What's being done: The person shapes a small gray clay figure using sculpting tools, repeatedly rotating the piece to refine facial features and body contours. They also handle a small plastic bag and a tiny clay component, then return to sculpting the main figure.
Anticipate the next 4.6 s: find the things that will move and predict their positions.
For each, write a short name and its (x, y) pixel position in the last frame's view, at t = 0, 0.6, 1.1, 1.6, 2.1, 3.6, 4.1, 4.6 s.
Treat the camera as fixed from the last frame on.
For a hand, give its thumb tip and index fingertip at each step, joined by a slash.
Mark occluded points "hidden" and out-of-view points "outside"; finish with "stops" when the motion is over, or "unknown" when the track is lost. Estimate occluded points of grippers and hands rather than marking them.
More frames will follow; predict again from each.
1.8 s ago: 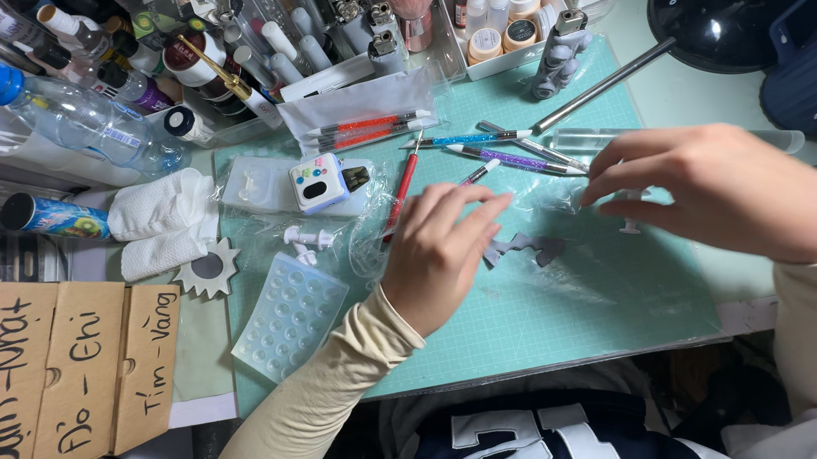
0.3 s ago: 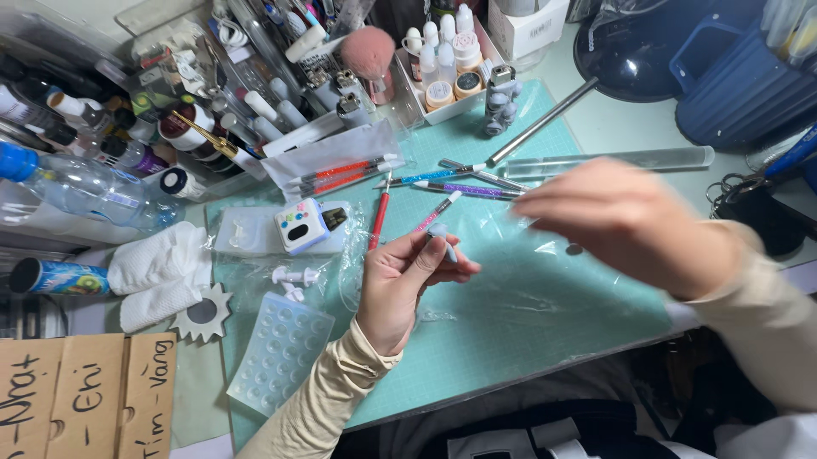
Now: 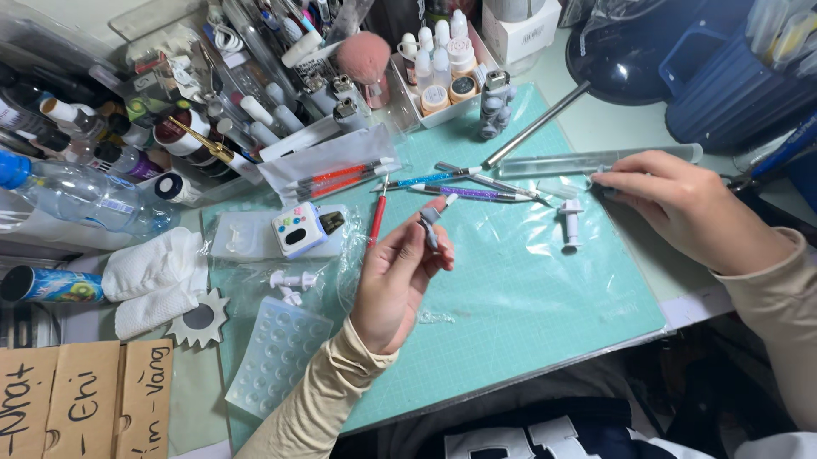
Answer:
gray clay lump: (430, 227) (493, 268) (458, 288) hidden hidden hidden hidden hidden
clear plastic sheet: (530, 268) hidden hidden (525, 292) (527, 295) (500, 338) stops
left hand: (418, 234)/(443, 205) (469, 300)/(482, 259) (477, 308)/(425, 227) (538, 315)/(516, 300) (536, 357)/(539, 307) (365, 393)/(383, 227) (354, 319)/(454, 219) (388, 353)/(403, 236)
right hand: (618, 207)/(600, 181) (523, 280)/(510, 252) (480, 269)/(471, 254) (631, 262)/(591, 259) (714, 276)/(652, 282) (442, 309)/(437, 202) (435, 413)/(469, 230) (436, 390)/(438, 239)

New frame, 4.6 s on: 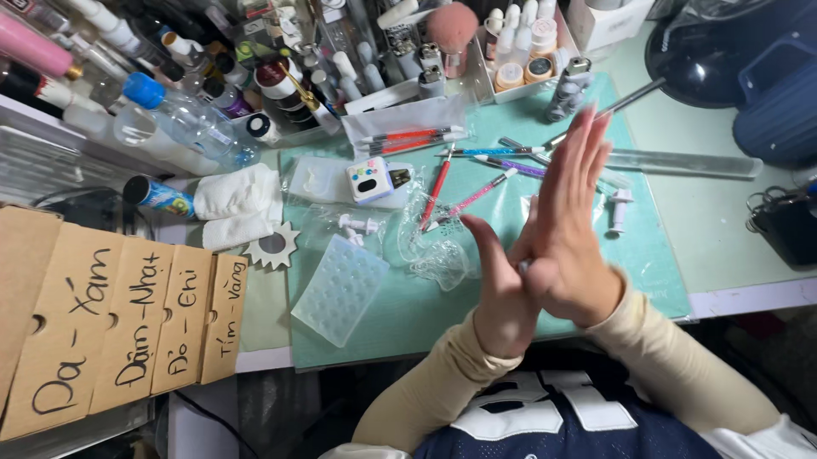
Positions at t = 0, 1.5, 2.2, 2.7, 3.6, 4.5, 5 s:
white plunger cutter: (618, 213) (618, 213) (618, 213) (618, 213) (618, 213) (640, 228) (723, 191)
left hand: (472, 279)/(491, 185) (468, 219)/(452, 186) (378, 182)/(364, 167) (404, 189)/(363, 155) outside/(648, 427) (657, 313)/(667, 273) (629, 274)/(644, 235)
right hand: (510, 317)/(537, 188) (600, 246)/(591, 227) (726, 95)/(644, 168) (607, 155)/(577, 163) (679, 98)/(673, 62) (606, 255)/(589, 230) (697, 203)/(714, 168)

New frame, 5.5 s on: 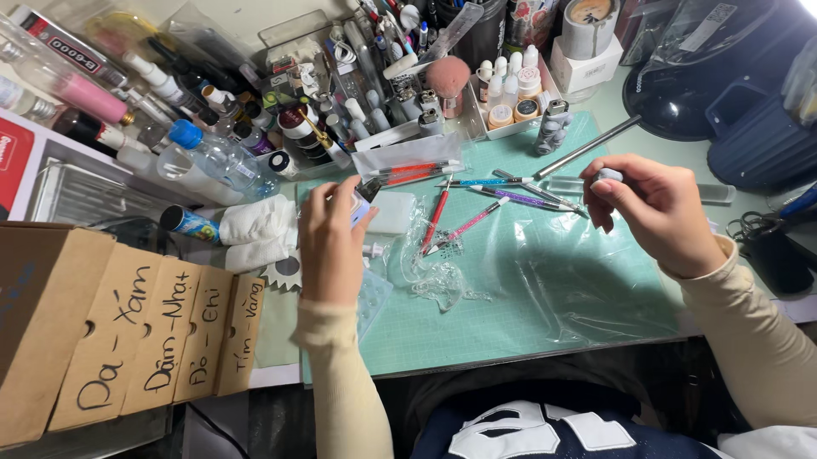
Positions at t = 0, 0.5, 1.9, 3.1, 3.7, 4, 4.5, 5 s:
gray clay lump: (609, 176) hidden hidden hidden hidden hidden hidden (533, 284)
left hand: (379, 212)/(362, 179) (424, 202)/(405, 149) (419, 254)/(521, 231) (432, 242)/(538, 224) (447, 257)/(525, 220) (445, 251)/(529, 229) (457, 237)/(544, 223) (550, 298)/(536, 274)
right hand: (604, 183)/(588, 180) (548, 242)/(533, 185) (512, 439)/(446, 310) (507, 437)/(441, 373) (493, 423)/(420, 363) (481, 395)/(424, 326) (500, 417)/(443, 391) (625, 182)/(623, 167)

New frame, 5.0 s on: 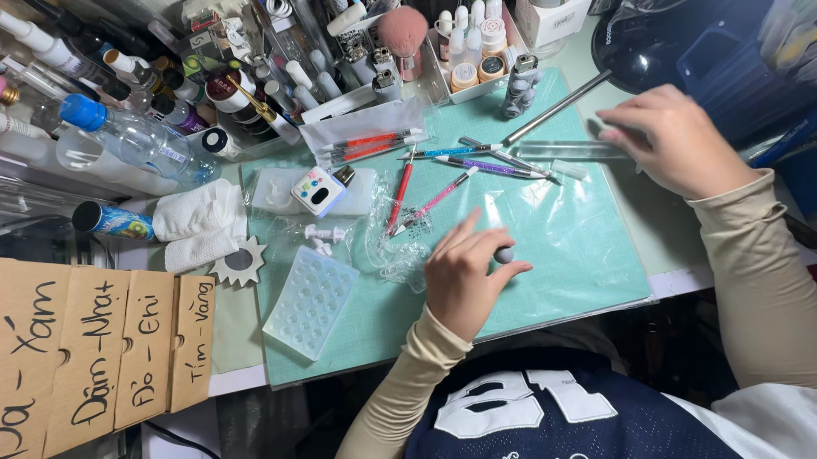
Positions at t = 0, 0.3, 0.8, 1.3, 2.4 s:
gray clay lump: (504, 255) (490, 236) (501, 244) hidden hidden
clear acrylic rolling pin: (605, 150) (603, 153) (628, 130) (522, 254) (474, 235)
left hand: (523, 268)/(507, 244) (509, 247)/(487, 211) (504, 260)/(492, 235) (465, 222)/(441, 174) (460, 202)/(425, 152)
right hand: (596, 138)/(593, 121) (593, 164)/(592, 145) (611, 144)/(612, 114) (507, 266)/(483, 226) (471, 254)/(481, 161)

